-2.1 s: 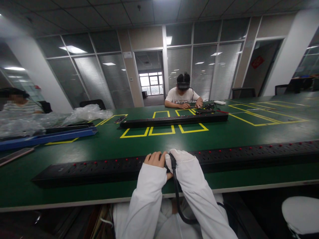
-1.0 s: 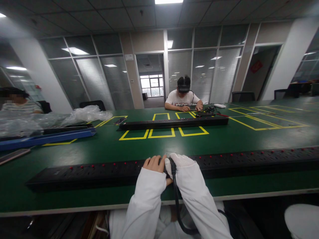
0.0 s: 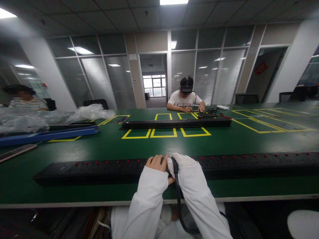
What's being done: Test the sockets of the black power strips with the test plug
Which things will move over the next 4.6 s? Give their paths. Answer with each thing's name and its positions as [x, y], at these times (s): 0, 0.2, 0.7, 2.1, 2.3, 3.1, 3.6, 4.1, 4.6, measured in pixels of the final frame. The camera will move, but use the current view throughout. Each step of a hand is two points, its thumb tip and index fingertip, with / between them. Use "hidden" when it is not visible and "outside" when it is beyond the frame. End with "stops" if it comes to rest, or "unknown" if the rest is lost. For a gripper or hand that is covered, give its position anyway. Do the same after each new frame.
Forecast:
black test plug with cable: [175, 165] [176, 165] [176, 166] hidden [177, 162] [180, 159] [193, 157] [191, 159] [187, 165]
left hand: [172, 176]/[168, 154] [172, 176]/[168, 155] [170, 175]/[168, 156] [173, 175]/[168, 156] [174, 175]/[168, 156] [177, 175]/[168, 156] [178, 174]/[167, 156] [177, 174]/[167, 156] [186, 175]/[179, 154]

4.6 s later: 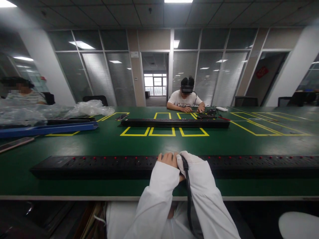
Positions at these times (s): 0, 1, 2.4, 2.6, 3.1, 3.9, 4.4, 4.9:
long black power strip: [218, 166] [208, 166] stops
black test plug with cable: [185, 163] [173, 165] stops
left hand: [183, 173]/[177, 152] [166, 172]/[167, 155] [168, 172]/[167, 155] stops
right hand: [178, 161]/[182, 155] [169, 164]/[174, 158] [168, 163]/[174, 157] [167, 162]/[173, 157] [171, 157]/[172, 160] [171, 157]/[172, 160] [172, 156]/[172, 160] [170, 166]/[174, 158]

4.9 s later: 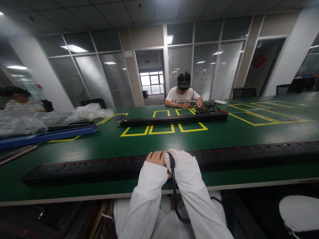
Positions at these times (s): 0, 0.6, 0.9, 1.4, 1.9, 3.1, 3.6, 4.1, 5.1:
right hand: [169, 162]/[173, 154] [168, 161]/[171, 153] [168, 161]/[172, 153] [168, 161]/[172, 153] [168, 163]/[172, 154] [170, 154]/[171, 156] stops

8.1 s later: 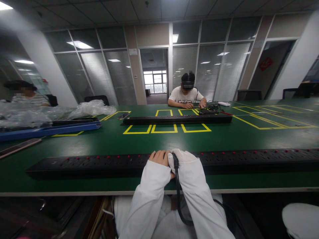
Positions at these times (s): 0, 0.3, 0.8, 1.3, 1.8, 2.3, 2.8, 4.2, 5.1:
black test plug with cable: [176, 161] [176, 161] [177, 160] [178, 159] [179, 159] [179, 154] [193, 154] [188, 154] [174, 162]
left hand: [170, 169]/[170, 151] [170, 169]/[169, 151] [171, 169]/[169, 151] [176, 171]/[169, 151] [177, 172]/[169, 152] [176, 169]/[170, 152] [180, 170]/[169, 152] [192, 169]/[178, 152] [168, 162]/[169, 154]

